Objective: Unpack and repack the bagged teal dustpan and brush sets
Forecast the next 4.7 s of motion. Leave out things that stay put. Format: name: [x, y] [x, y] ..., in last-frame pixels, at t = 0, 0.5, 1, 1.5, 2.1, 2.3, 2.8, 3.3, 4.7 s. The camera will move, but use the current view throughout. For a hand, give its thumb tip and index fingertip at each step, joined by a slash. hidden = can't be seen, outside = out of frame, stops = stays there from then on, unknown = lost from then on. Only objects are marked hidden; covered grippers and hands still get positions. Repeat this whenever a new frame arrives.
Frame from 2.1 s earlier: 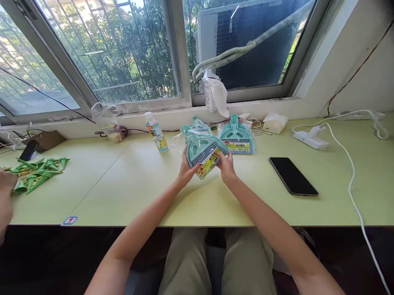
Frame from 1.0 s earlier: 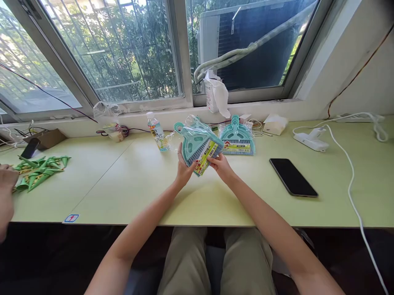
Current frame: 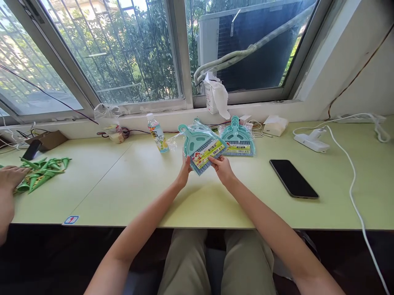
bagged teal dustpan and brush set: [203, 147] [206, 143] [205, 144] [203, 146] [204, 146] [204, 146] [196, 150] [200, 154] [203, 144]
left hand: [192, 156]/[192, 148] [202, 162]/[211, 163] [202, 160]/[202, 153] [199, 158]/[195, 151] [200, 159]/[198, 153] [203, 161]/[198, 155] [187, 158]/[185, 154] [191, 163]/[191, 162] [194, 159]/[188, 148]
right hand: [209, 156]/[212, 153] [212, 154]/[216, 151] [212, 154]/[215, 151] [209, 156]/[213, 152] [210, 156]/[215, 152] [209, 157]/[213, 154] [218, 154]/[214, 149] [217, 151]/[217, 153] [218, 150]/[221, 145]

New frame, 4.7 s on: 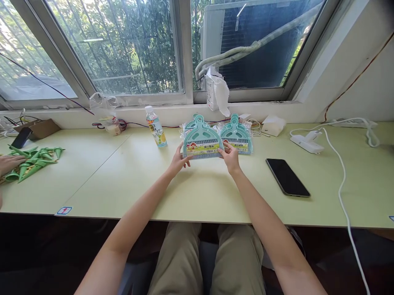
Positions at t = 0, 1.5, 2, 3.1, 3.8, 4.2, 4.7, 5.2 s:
bagged teal dustpan and brush set: [202, 140] [234, 141] [234, 135] [234, 133] stops
left hand: [193, 154]/[186, 144] [221, 150]/[218, 150] [220, 144]/[217, 135] [232, 153]/[234, 144] [230, 151]/[233, 147] [227, 150]/[228, 146] [229, 152]/[230, 147] [232, 153]/[233, 149]
right hand: [217, 147]/[220, 142] [249, 153]/[252, 150] [246, 146]/[252, 141] [250, 144]/[251, 144] [248, 147]/[244, 144] [249, 147]/[245, 145] [241, 147]/[237, 146] [238, 148]/[234, 147]

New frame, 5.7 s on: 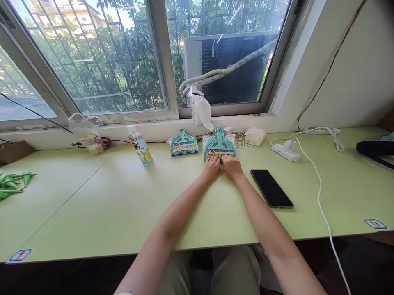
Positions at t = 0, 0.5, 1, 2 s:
black smartphone: [272, 188] [272, 188] [247, 181] [242, 173]
right hand: [224, 161]/[222, 161] [255, 165]/[266, 158] [232, 174]/[244, 162] [230, 165]/[237, 155]

